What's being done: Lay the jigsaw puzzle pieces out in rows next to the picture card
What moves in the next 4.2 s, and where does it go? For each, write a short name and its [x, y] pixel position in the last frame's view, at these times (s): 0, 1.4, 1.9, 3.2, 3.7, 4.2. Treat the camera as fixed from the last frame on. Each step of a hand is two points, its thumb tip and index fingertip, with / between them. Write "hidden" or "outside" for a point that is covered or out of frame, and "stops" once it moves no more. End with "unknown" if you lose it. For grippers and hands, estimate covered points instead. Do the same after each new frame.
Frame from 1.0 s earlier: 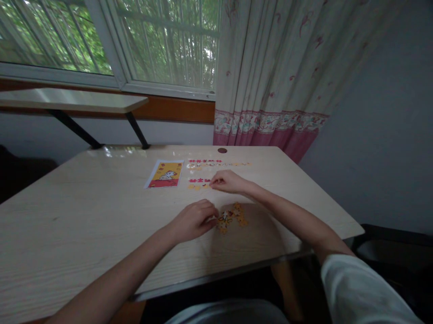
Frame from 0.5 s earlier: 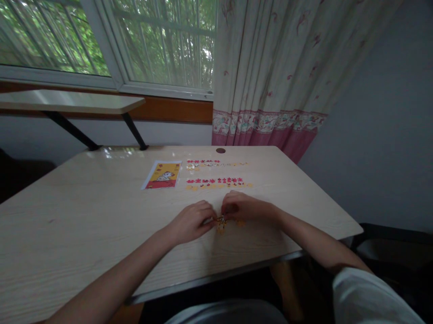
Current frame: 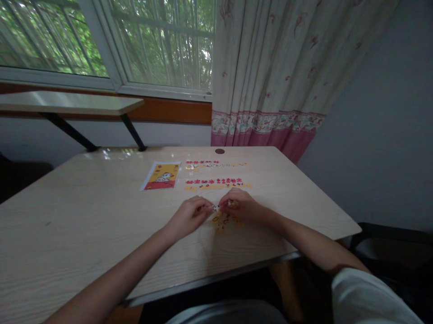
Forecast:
white puzzle piece with dark markings: [216, 208] [241, 175] [232, 174] [206, 171] stops
left hand: [212, 208]/[212, 213] [210, 219]/[211, 222] [212, 219]/[212, 223] [214, 222]/[213, 219] stops
right hand: [221, 210]/[222, 207] [246, 176]/[245, 176] [237, 175]/[236, 175] [223, 214]/[218, 211] [223, 215]/[222, 215] [223, 216]/[222, 217]

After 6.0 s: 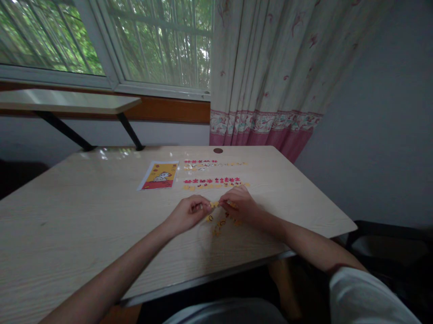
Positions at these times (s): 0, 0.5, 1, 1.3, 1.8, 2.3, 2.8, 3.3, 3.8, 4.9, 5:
yellow and white puzzle piece: [214, 204] [233, 179] [232, 170] [214, 169] stops
yellow puzzle piece with black outline: [210, 219] [210, 219] [210, 216] [209, 216] [209, 217] [205, 214] [212, 205] [212, 200] [202, 189] [184, 194] [184, 194]
left hand: [211, 208]/[211, 211] [209, 220]/[215, 218] [209, 219]/[212, 217] [209, 220]/[212, 216] [209, 219]/[214, 217] [207, 218]/[207, 217] [212, 204]/[208, 204] [212, 205]/[211, 198] [200, 196]/[200, 188] [182, 197]/[182, 194] [183, 196]/[182, 195]
right hand: [221, 204]/[222, 204] [239, 180]/[239, 180] [231, 171]/[231, 172] [218, 168]/[217, 168] [220, 170]/[219, 170] [220, 206]/[220, 206] [217, 208]/[217, 207] [219, 203]/[219, 202] [226, 196]/[224, 194] [232, 193]/[231, 194] [233, 194]/[232, 195]

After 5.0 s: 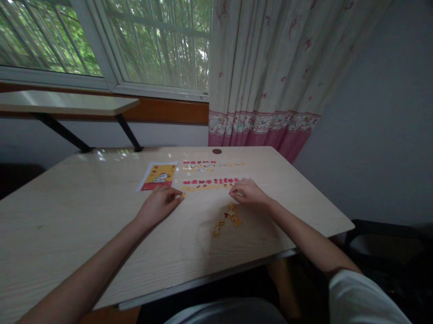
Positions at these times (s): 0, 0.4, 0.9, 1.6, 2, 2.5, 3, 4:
yellow puzzle piece: [231, 207] [231, 207] [231, 207] [230, 202] [226, 201] [224, 194] [232, 182] [219, 169]
left hand: [182, 197]/[181, 196] [183, 197]/[182, 196] [183, 197]/[184, 196] [215, 208]/[219, 210] [221, 209]/[222, 210] [218, 201]/[220, 202] [217, 211]/[217, 211] [211, 198]/[214, 204]
right hand: [232, 195]/[231, 196] [232, 206]/[228, 204] [232, 205]/[226, 204] [232, 203]/[231, 202] [225, 203]/[225, 203] [227, 193]/[227, 194] [237, 183]/[236, 183] [222, 169]/[222, 169]

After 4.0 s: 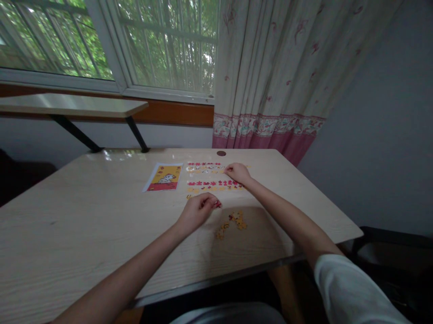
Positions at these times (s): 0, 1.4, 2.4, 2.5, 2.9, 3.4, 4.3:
red puzzle piece: [217, 205] [240, 179] [225, 164] stops
yellow puzzle piece with dark strokes: hidden hidden hidden hidden [234, 214] [232, 211] [221, 201]
right hand: [226, 171]/[226, 171] [242, 179]/[240, 178] [227, 164]/[228, 164] [229, 162]/[229, 163] [237, 208]/[232, 203] [231, 211]/[231, 209] [227, 201]/[226, 200]

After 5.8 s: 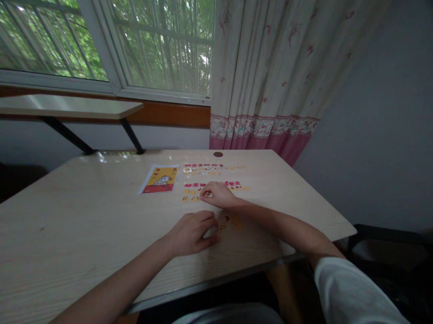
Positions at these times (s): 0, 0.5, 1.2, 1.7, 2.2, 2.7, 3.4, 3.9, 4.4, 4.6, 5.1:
yellow puzzle piece with small marks: [216, 233] [217, 233] [213, 212] [214, 215] [213, 217] [234, 181] [224, 181] [203, 199] stops
left hand: [217, 239]/[217, 231] [215, 234]/[216, 233] [212, 212]/[212, 218] [214, 213]/[212, 216] [214, 214]/[211, 212] [216, 227]/[218, 226] [217, 236]/[219, 232] [217, 236]/[216, 235] [214, 235]/[214, 231] [212, 233]/[213, 231] [210, 232]/[209, 226]
right hand: [201, 197]/[202, 197] [224, 210]/[222, 211] [217, 213]/[212, 206] [216, 218]/[216, 213] [216, 221]/[214, 213] [236, 186]/[237, 179] [226, 186]/[226, 180] [204, 201]/[206, 196] [222, 213]/[218, 212] [224, 221]/[220, 221] [218, 231]/[216, 228]

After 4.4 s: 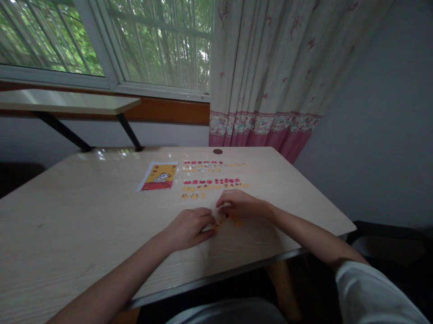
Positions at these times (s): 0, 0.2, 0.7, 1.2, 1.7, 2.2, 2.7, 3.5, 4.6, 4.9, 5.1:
yellow patterned puzzle piece: [216, 227] [216, 227] [214, 225] [212, 223] [213, 223] [214, 213] [236, 181] [236, 170] [226, 171] stops
left hand: [214, 232]/[214, 227] [212, 230]/[213, 228] [210, 229]/[209, 223] [210, 227]/[210, 223] [211, 224]/[209, 224] [214, 212]/[210, 215] [216, 231]/[222, 227] [213, 224]/[211, 224] [206, 216]/[208, 217] stops
right hand: [222, 210]/[218, 209] [224, 218]/[220, 218] [218, 228]/[216, 225] [218, 225]/[217, 226] [217, 224]/[218, 225] [216, 215]/[219, 214] [241, 181]/[239, 179] [240, 172]/[238, 171] [228, 205]/[227, 207] [217, 220]/[215, 217] [217, 219]/[217, 218]

